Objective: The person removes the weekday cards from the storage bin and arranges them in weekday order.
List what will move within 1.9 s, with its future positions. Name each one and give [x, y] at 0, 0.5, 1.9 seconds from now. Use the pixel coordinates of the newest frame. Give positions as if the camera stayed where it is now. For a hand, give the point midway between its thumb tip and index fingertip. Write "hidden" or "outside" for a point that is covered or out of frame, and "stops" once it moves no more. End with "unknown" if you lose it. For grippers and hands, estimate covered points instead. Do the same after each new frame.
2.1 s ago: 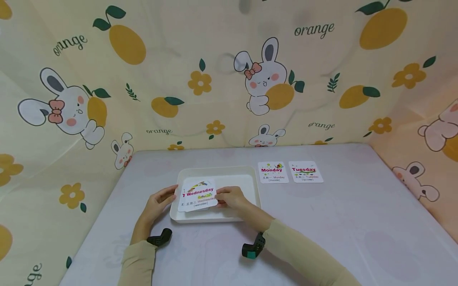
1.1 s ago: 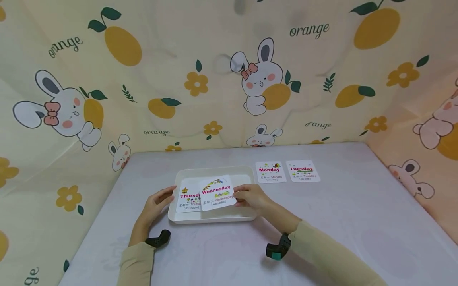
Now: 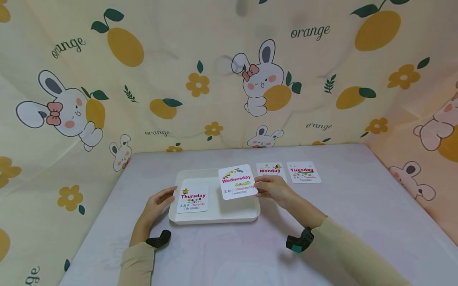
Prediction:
Wednesday card: [238, 182] [250, 177] [282, 171]
right hand: [257, 183] [269, 178] [299, 173]

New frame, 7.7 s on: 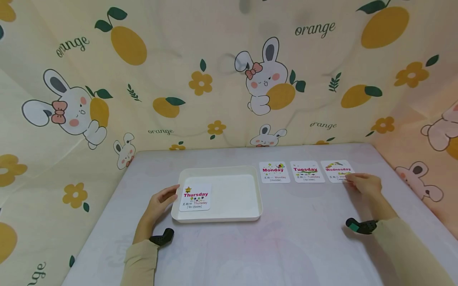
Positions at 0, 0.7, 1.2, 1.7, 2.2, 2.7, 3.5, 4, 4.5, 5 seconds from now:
right hand: [351, 175] [310, 184] [282, 192] [259, 197] [242, 194] [225, 196] [216, 194] stops

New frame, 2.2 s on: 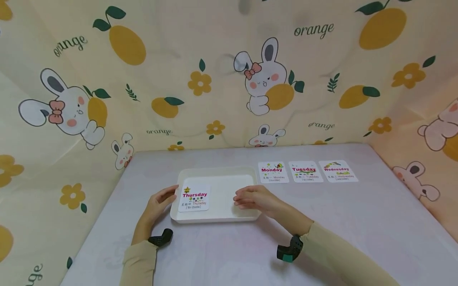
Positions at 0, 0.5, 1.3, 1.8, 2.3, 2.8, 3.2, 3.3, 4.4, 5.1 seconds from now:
Thursday card: [194, 197] [194, 197] [194, 197] [193, 197] [193, 197] [194, 199] [195, 197] [195, 196] [217, 189] [231, 188]
right hand: [241, 194] [224, 196] [215, 195] [211, 196] [211, 197] [213, 197] [212, 197] [212, 197] [235, 192] [250, 192]

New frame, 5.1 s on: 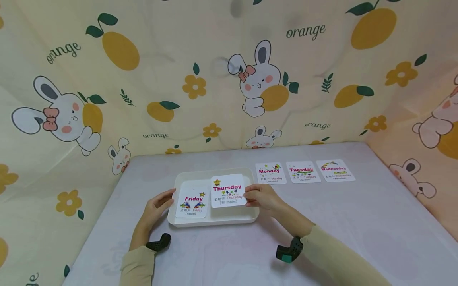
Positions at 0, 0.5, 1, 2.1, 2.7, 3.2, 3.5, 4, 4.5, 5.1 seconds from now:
Thursday card: [228, 191] [236, 191] [245, 190] [266, 194] [274, 200] [279, 204] stops
right hand: [247, 194] [255, 194] [263, 194] [284, 199] [293, 205] [298, 209] stops

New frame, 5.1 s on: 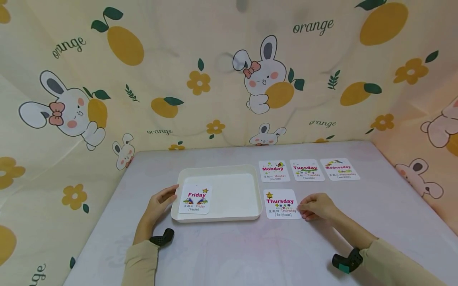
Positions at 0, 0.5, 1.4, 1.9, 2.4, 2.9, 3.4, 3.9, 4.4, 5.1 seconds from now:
right hand: [302, 207] [290, 203] [249, 199] [230, 195] [218, 194] [217, 193] [215, 194] [210, 195] [210, 194] [215, 192]

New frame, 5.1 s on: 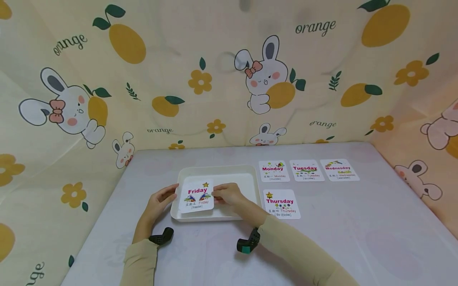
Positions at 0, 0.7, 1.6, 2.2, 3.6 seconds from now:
Friday card: [198, 195] [212, 196] [232, 192] [245, 189] [280, 191]
right hand: [215, 191] [230, 193] [250, 187] [263, 184] [296, 187]

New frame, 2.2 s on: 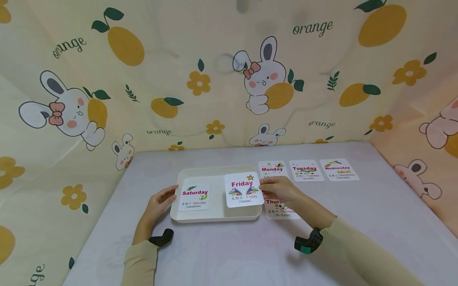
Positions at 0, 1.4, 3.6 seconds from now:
Friday card: [244, 189] [280, 191] hidden
right hand: [263, 185] [296, 188] unknown

